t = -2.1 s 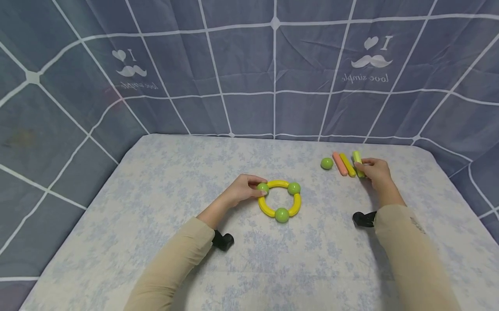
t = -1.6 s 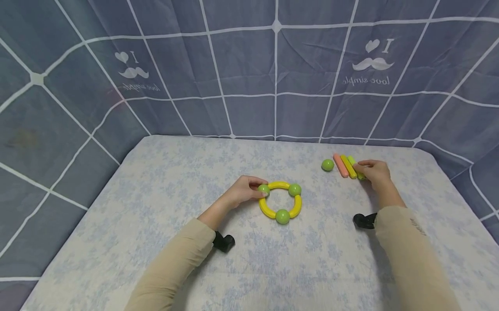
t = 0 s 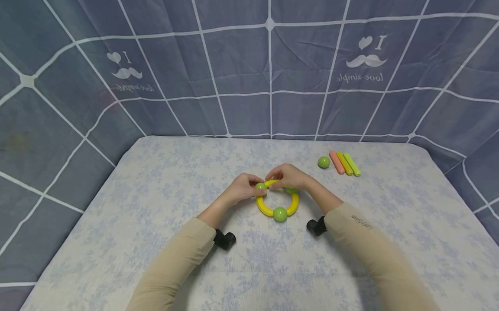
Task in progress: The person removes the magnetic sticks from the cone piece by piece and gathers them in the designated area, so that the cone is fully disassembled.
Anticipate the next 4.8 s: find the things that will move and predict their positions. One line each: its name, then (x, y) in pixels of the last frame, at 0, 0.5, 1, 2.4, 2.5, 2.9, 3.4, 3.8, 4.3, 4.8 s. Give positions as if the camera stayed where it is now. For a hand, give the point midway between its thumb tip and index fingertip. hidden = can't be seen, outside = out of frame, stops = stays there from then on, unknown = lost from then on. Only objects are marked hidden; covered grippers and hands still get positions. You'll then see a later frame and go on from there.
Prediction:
green magnetic ball: (261, 188) (262, 189) (262, 188) (271, 183) (274, 184) (281, 183) (291, 183) (299, 184) (307, 189) (307, 195)
green magnetic ball: (292, 190) (292, 194) (293, 195) (297, 202) (298, 205) (299, 208) (295, 211) (288, 209) (283, 206) (280, 207)
green magnetic ball: (280, 214) (275, 217) (273, 218) (268, 214) (267, 215) (265, 211) (261, 210) (254, 208) (249, 206) (246, 206)
yellow curved magnetic stick: (274, 182) (274, 184) (274, 185) hidden hidden (297, 195) (301, 198) (301, 201) (300, 205) (298, 210)
yellow curved magnetic stick: (295, 205) (292, 209) (291, 212) (287, 217) (286, 219) (283, 220) (278, 221) (271, 219) (266, 215) (263, 216)
yellow curved magnetic stick: (263, 206) (260, 208) (259, 207) (256, 206) (255, 206) (252, 203) (247, 203) (240, 202) (235, 201) (233, 201)
left hand: (263, 188) (265, 189) (265, 189) (257, 192) (256, 193) (252, 193) (248, 192) (240, 192) (233, 191) (230, 191)
right hand: (266, 184) (264, 187) (266, 188) (267, 186) (270, 185) (279, 186) (285, 184) (293, 185) (302, 190) (303, 195)

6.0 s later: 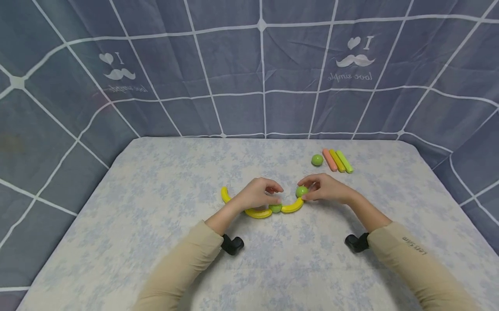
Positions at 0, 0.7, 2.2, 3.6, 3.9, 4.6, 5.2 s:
green magnetic ball: (302, 192) (301, 191) (319, 174) (322, 173) stops
left hand: (280, 197) (291, 208) (291, 210) (278, 205) stops
right hand: (298, 192) (297, 192) (314, 172) (322, 170) (306, 187) (291, 201) (290, 210)

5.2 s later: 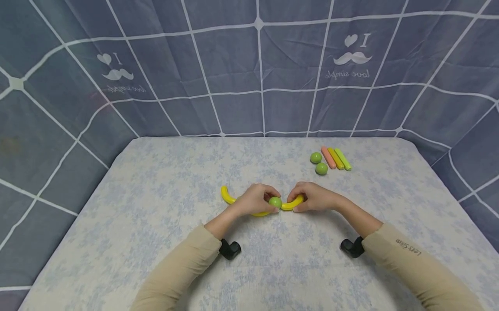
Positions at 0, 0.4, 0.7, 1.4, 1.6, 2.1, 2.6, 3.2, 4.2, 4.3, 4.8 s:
yellow curved magnetic stick: (293, 204) (293, 207) (294, 208) (295, 210) (297, 205) (293, 185) (292, 166) (285, 159) stops
left hand: (277, 204) (278, 204) (277, 205) (278, 205) (278, 205) (277, 205) (278, 204) (277, 205) (277, 204) (277, 204) (262, 199)
right hand: (289, 208) (290, 211) (289, 212) (291, 214) (292, 208) (291, 188) (289, 168) (284, 162) (287, 162) (287, 162) (284, 179)

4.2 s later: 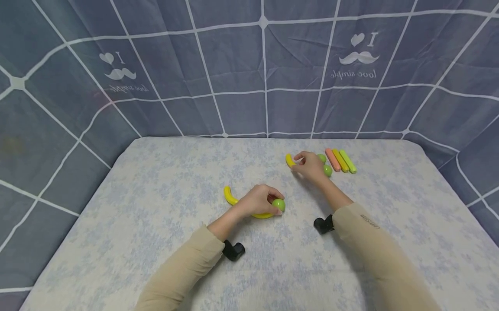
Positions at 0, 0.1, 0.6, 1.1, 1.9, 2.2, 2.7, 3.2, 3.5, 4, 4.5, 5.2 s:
green magnetic ball: (279, 206) (278, 205) (278, 204) (280, 203) (284, 201) (284, 197) (300, 189) (324, 184) (330, 183) stops
green magnetic ball: hidden hidden (245, 207) hidden hidden hidden hidden hidden hidden hidden (265, 207) (262, 206)
yellow curved magnetic stick: (263, 216) (263, 216) (263, 216) (266, 213) (271, 213) (272, 214) (275, 216) (276, 216) (280, 215) stops
left hand: (281, 207) (280, 207) (265, 202) (262, 216) (268, 216) (269, 217) (271, 220) (273, 220) (277, 219) (279, 217) (274, 214) (263, 207)
right hand: (291, 164) (291, 163) (288, 181) (274, 202) (277, 201) (280, 194) (295, 187) (319, 182) (325, 180) (326, 181) (329, 180) (320, 175)

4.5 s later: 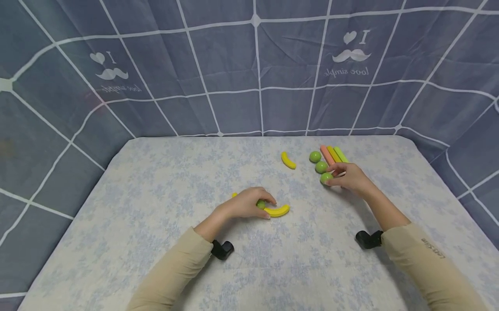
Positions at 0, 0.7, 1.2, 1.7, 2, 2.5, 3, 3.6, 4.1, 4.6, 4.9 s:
yellow curved magnetic stick: (278, 212) (278, 212) (278, 212) (270, 210) (270, 212) (270, 212) (273, 210) (288, 192) (290, 178) (288, 176) (287, 176)
left hand: (271, 212) (259, 205) stops
right hand: (324, 177) (315, 172) (274, 203) (266, 211) (266, 214) (266, 213) (269, 211) (279, 188) (283, 172) stops

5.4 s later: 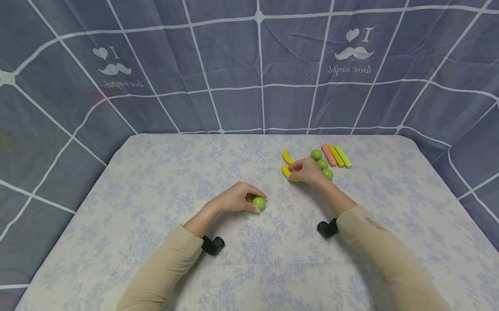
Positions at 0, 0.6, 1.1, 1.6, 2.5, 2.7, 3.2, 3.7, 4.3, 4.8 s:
green magnetic ball: (259, 204) (259, 204) (260, 202) (260, 202) (259, 205) (259, 205) (259, 203) (262, 201) (273, 197) (280, 203)
yellow curved magnetic stick: hidden hidden hidden hidden (243, 206) (242, 205) (243, 206) (245, 204) (255, 202) (260, 208)
left hand: (261, 205) (261, 205) (261, 204) (262, 204) (245, 201) (243, 203) (245, 209) (246, 209) (256, 207) (259, 214)
right hand: (287, 174) (287, 172) (286, 170) (287, 168) (269, 186) (261, 193) (252, 205) (254, 203) (267, 197) (275, 203)

